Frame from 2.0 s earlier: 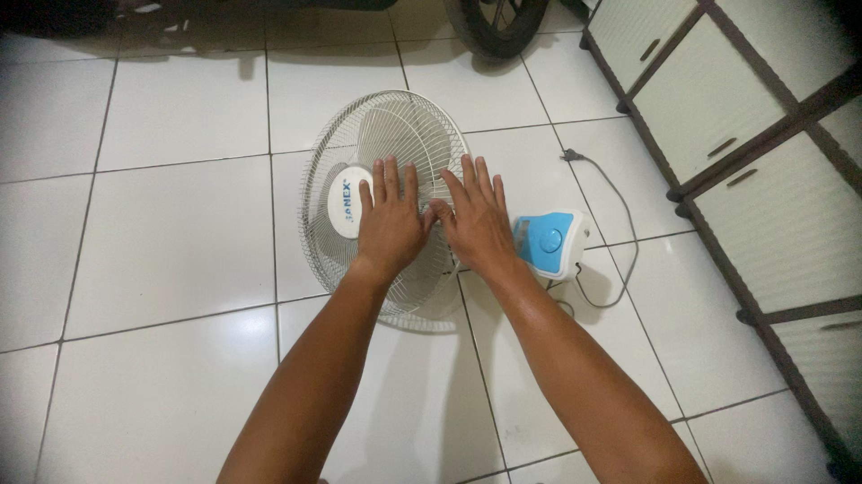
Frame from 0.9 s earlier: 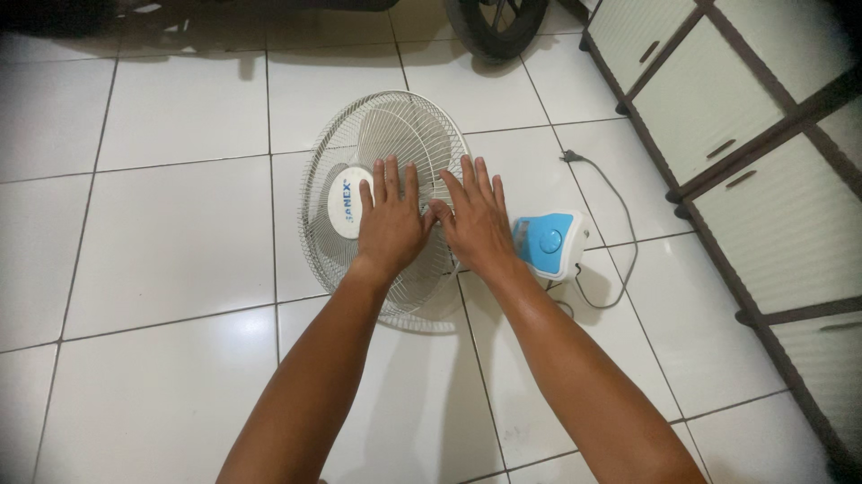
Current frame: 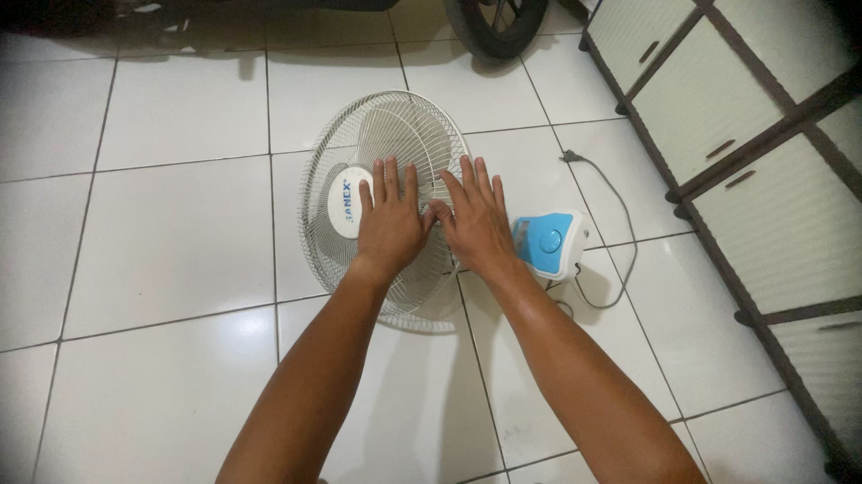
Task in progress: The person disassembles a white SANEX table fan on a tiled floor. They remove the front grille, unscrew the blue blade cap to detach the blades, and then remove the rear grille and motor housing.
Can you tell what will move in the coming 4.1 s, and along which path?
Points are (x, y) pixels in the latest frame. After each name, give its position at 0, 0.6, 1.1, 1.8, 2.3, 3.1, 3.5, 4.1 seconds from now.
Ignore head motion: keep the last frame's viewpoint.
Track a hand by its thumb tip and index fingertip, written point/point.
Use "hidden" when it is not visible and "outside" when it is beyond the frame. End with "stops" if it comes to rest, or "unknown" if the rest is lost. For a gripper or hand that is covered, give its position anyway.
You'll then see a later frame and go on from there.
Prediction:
left hand: (436, 207)/(408, 165) (436, 208)/(408, 164) (440, 207)/(407, 163) (428, 208)/(391, 163) (388, 203)/(345, 169) (282, 256)/(276, 276) (276, 266)/(310, 281) (272, 261)/(303, 270)
right hand: (432, 202)/(444, 170) (433, 201)/(444, 170) (437, 202)/(448, 170) (431, 192)/(490, 157) (432, 193)/(459, 164) (433, 197)/(459, 168) stops

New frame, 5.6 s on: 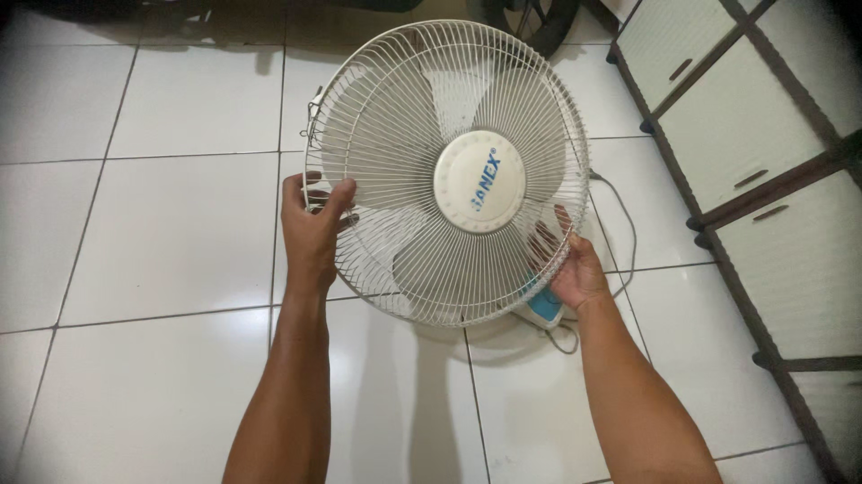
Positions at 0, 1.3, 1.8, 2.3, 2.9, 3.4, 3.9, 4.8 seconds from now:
white SANEX table fan: (451, 175) (488, 198) (490, 196) (489, 199) (486, 202) (470, 208) (464, 208) (470, 211)
thin black tie wire: (311, 118) (311, 118) (311, 118) (311, 118) (317, 196) (320, 230) stops
left hand: (349, 182)/(326, 174) (363, 198)/(362, 188) (351, 192)/(369, 195) (354, 171)/(369, 162) (377, 212)/(392, 189) (405, 228)/(412, 208) (422, 231)/(424, 208) (418, 235)/(419, 223)
right hand: (571, 237)/(556, 210) (604, 239)/(579, 231) (601, 238)/(584, 229) (618, 230)/(605, 232) (581, 171)/(592, 153) (390, 173)/(392, 166) (413, 174)/(409, 172) (419, 173)/(409, 171)

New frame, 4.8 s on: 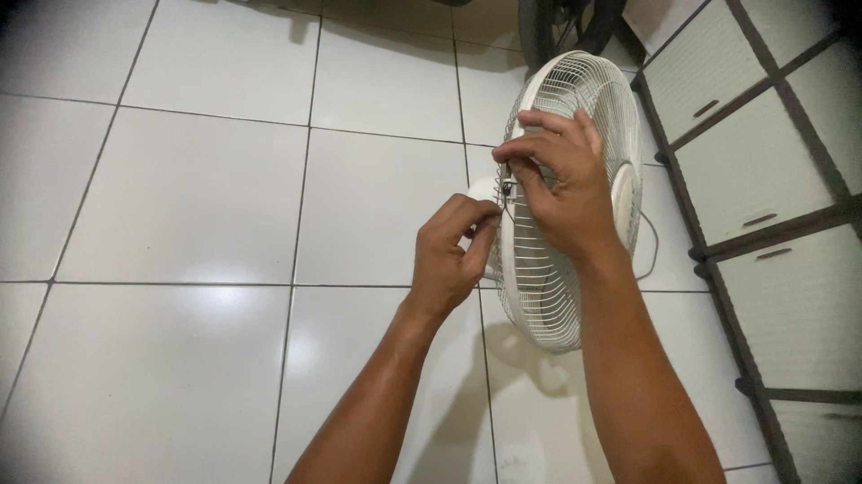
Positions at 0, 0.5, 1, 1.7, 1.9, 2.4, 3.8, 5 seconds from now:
thin black tie wire: (505, 196) (512, 196) (510, 199) (495, 194) (497, 193) (497, 194) (480, 181) (485, 190)
left hand: (494, 221)/(498, 209) (492, 216)/(494, 212) (501, 221)/(503, 213) (480, 205)/(472, 204) (479, 206)/(476, 198) (484, 206)/(488, 198) (413, 169)/(415, 178) (478, 182)/(469, 189)
right hand: (507, 160)/(498, 156) (516, 157)/(507, 155) (516, 160)/(505, 157) (505, 155)/(494, 152) (506, 152)/(495, 153) (504, 153)/(494, 149) (500, 158)/(488, 155) (495, 154)/(479, 154)

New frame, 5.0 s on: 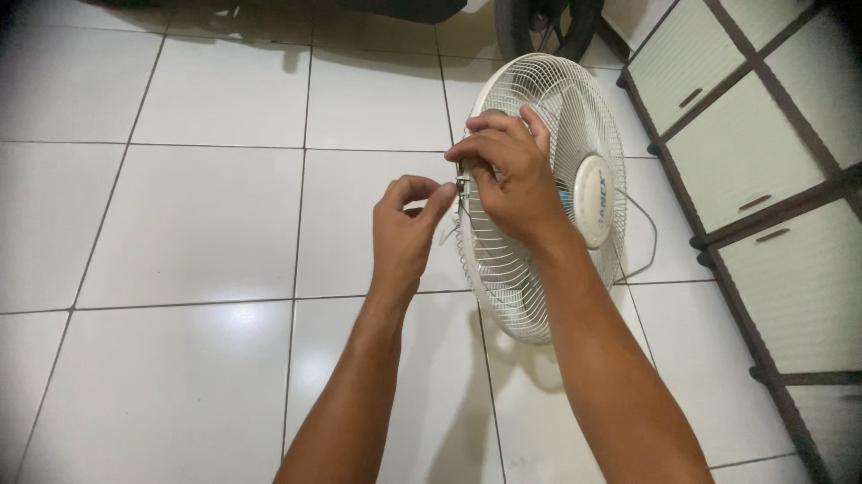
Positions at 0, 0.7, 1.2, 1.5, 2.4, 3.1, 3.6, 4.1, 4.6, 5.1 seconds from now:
white SANEX table fan: (541, 198) (541, 197) (544, 196) (542, 198) (539, 197) (547, 195) (548, 194) (536, 193) (521, 193) (520, 190)
thin black tie wire: (458, 194) (460, 191) (444, 181) (469, 191) (477, 175) (494, 179) (500, 185) (506, 188) hidden hidden
left hand: (451, 186)/(445, 193) (433, 185)/(439, 195) (353, 156)/(343, 150) (459, 207)/(451, 195) (457, 183)/(448, 186) (453, 179)/(441, 190) (436, 163)/(444, 165) (451, 165)/(441, 174) (430, 163)/(431, 171) (420, 160)/(423, 162)
right hand: (465, 159)/(450, 159) (459, 159)/(446, 160) (462, 157)/(449, 158) (460, 159)/(446, 159) (472, 161)/(448, 132) (467, 158)/(448, 129) (465, 161)/(444, 139) (579, 130)/(582, 103) (618, 203)/(620, 203) (627, 208)/(615, 212)

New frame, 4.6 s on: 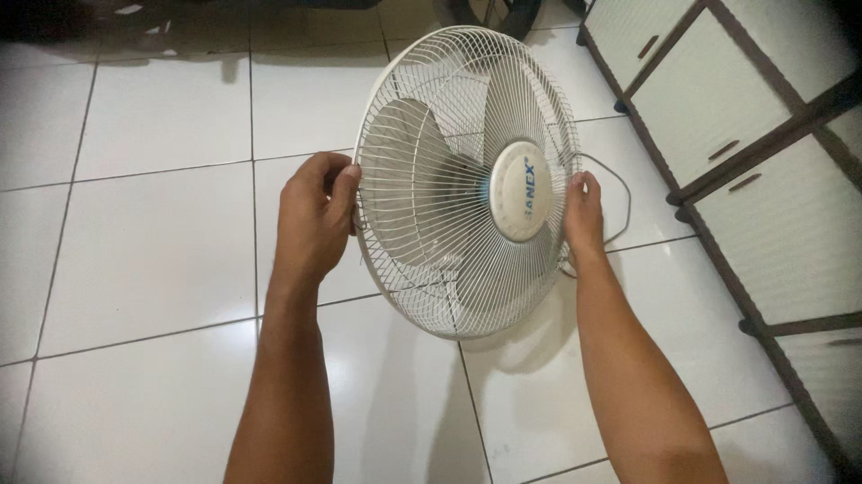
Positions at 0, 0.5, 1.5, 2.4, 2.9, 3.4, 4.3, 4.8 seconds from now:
left hand: (352, 169)/(358, 177) (341, 167)/(348, 169) (365, 79)/(368, 94) (357, 67)/(363, 91) (332, 217)/(327, 198) (323, 218)/(339, 204) (320, 195)/(335, 190) (317, 209)/(327, 195)
right hand: (577, 179)/(582, 177) (586, 183)/(580, 187) (591, 187)/(572, 192) (584, 187)/(565, 194) (587, 182)/(571, 186) (586, 187)/(568, 193) stops

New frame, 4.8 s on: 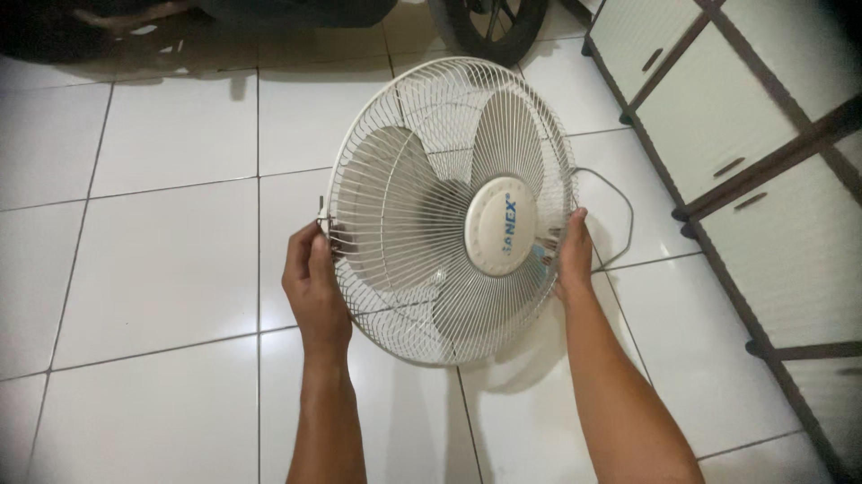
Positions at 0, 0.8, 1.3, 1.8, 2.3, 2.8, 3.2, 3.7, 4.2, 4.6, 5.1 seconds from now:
white SANEX table fan: (454, 212) (463, 233) (463, 245) (463, 244) (462, 234) (470, 240) (469, 242) (463, 236) (467, 229) stops
left hand: (319, 239)/(330, 224) (331, 241)/(343, 239) (334, 280)/(341, 256) (338, 292)/(338, 264) (328, 291)/(343, 268) (326, 295)/(343, 274) (325, 302)/(345, 276) (358, 346)/(359, 319) (365, 344)/(362, 321) (410, 369)/(393, 333) (408, 366)/(404, 337)
right hand: (585, 214)/(571, 217) (584, 258)/(562, 254) (583, 274)/(559, 268) (582, 276)/(560, 270) (572, 280)/(556, 273) (543, 336)/(522, 319) (524, 346)/(502, 326) (517, 345)/(497, 331) stops

